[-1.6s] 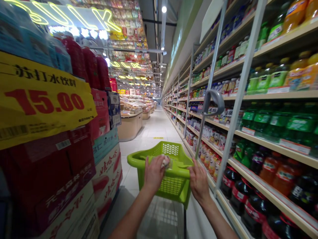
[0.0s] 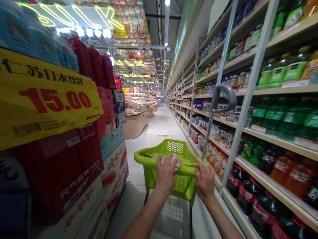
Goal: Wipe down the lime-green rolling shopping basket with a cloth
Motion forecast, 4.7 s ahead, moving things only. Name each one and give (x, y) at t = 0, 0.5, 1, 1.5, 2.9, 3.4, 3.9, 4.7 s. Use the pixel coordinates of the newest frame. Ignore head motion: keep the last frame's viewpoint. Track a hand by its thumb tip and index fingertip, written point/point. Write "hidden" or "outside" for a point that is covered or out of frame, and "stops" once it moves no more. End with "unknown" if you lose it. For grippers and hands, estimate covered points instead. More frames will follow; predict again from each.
small white cloth: (176, 163) (177, 163) (186, 169) (177, 164) (180, 164) (181, 164) (179, 166) (161, 159)
left hand: (170, 167)/(176, 160) (170, 168)/(177, 161) (177, 171)/(184, 164) (171, 169)/(178, 161) (176, 169)/(182, 162) (175, 168)/(182, 162) (172, 171)/(179, 163) (160, 165)/(166, 157)
right hand: (197, 169)/(194, 159) (200, 170)/(198, 161) (200, 171)/(197, 161) (200, 170)/(197, 161) (205, 172)/(201, 161) (210, 171)/(206, 161) stops

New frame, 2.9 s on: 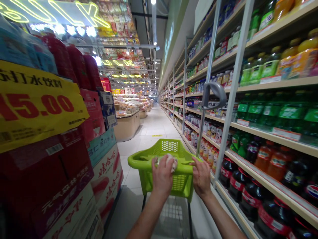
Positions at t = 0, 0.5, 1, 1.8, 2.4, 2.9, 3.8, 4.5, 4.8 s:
small white cloth: (171, 163) (172, 163) (170, 164) (153, 159) (177, 162) (179, 164) (182, 166) (198, 162) (199, 162)
left hand: (168, 168)/(173, 160) (167, 167)/(173, 160) (163, 170)/(171, 161) (152, 166)/(158, 157) (171, 166)/(174, 153) (160, 174)/(157, 157) (168, 174)/(163, 160) (167, 176)/(164, 163) (165, 176)/(163, 163)
right hand: (195, 167)/(191, 158) (200, 167)/(196, 157) (199, 167)/(195, 158) (199, 166)/(195, 158) (186, 163)/(185, 153) (184, 169)/(180, 162) (188, 171)/(184, 163) (201, 168)/(197, 160) (201, 168)/(197, 159)

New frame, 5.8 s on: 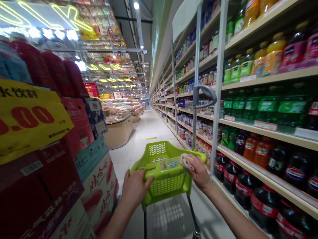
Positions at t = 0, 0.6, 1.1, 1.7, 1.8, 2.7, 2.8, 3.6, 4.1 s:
lime-green rolling shopping basket: (165, 171) (166, 176) (163, 178) (164, 180) (164, 180) (167, 180) (167, 182) (170, 181) (169, 179)
small white cloth: (186, 161) (186, 170) (201, 175) (199, 169) (188, 173) (189, 175) (190, 174) (167, 186) (168, 184)
left hand: (151, 178)/(148, 173) (176, 196)/(173, 178) (179, 189)/(175, 174) (181, 196)/(179, 178) (183, 197)/(180, 178) (174, 206)/(174, 183) (170, 206)/(170, 185) (155, 211)/(156, 190) (169, 189)/(167, 179)
right hand: (191, 167)/(186, 161) (192, 174)/(184, 167) (206, 177)/(197, 170) (202, 175)/(196, 166) (194, 180)/(188, 172) (197, 176)/(190, 171) (197, 175)/(190, 172) (173, 188)/(168, 185) (173, 189)/(168, 173)

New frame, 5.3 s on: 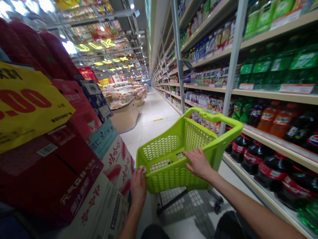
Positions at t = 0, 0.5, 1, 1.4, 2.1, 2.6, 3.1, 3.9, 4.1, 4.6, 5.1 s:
small white cloth: (144, 171) (147, 167) (142, 167) (169, 160) (142, 166) (146, 164) (150, 162) (159, 160) (150, 162) (163, 161) (173, 164)
left hand: (146, 173)/(146, 167) (148, 173)/(151, 165) (145, 170)/(145, 163) (163, 170)/(167, 162) (143, 171)/(144, 163) (146, 170)/(147, 162) (148, 169)/(149, 159) (157, 166)/(159, 157) (151, 167)/(152, 158) (162, 167)/(164, 158) (171, 173)/(169, 159)

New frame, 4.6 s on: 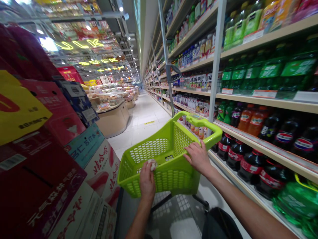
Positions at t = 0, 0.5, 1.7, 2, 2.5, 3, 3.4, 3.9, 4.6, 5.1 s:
lime-green rolling shopping basket: (165, 158) (165, 157) (164, 158) (163, 158) (165, 162) (166, 166) (168, 166) stops
small white cloth: (152, 165) (162, 167) (205, 137) (196, 146) (197, 169) (203, 166) (200, 168) (192, 176) (163, 171) (134, 186)
left hand: (151, 171)/(152, 161) (160, 177)/(158, 163) (159, 177)/(158, 164) (159, 176)/(157, 162) (161, 179)/(158, 163) (153, 188)/(153, 168) (151, 189)/(150, 169) (145, 192)/(145, 172) (132, 200)/(130, 179) (120, 207)/(124, 184)
right hand: (185, 153)/(185, 150) (162, 170)/(159, 162) (207, 142)/(201, 135) (201, 147)/(196, 143) (202, 167)/(195, 161) (208, 164)/(201, 157) (203, 168)/(196, 162) (195, 173)/(187, 167) (168, 178)/(160, 173) (138, 196)/(131, 192)

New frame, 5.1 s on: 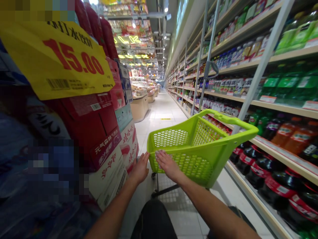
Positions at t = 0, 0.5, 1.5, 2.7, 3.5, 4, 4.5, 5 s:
lime-green rolling shopping basket: (191, 149) (190, 149) (192, 145) (191, 146) (189, 145) stops
small white cloth: (158, 157) (160, 166) (191, 161) (215, 159) (237, 150) (215, 140) (211, 140) (210, 138)
left hand: (145, 170)/(149, 154) (143, 169)/(144, 154) (172, 161)/(174, 147) (194, 159)/(195, 144) (194, 158)/(195, 144) (194, 158)/(195, 144) (195, 159)/(197, 144) (188, 157)/(188, 143)
right hand: (160, 166)/(155, 161) (159, 171)/(155, 167) (191, 166)/(186, 160) (217, 159)/(212, 151) (239, 151)/(237, 140) (223, 140)/(216, 133) (219, 142)/(212, 136) (217, 140)/(210, 135)

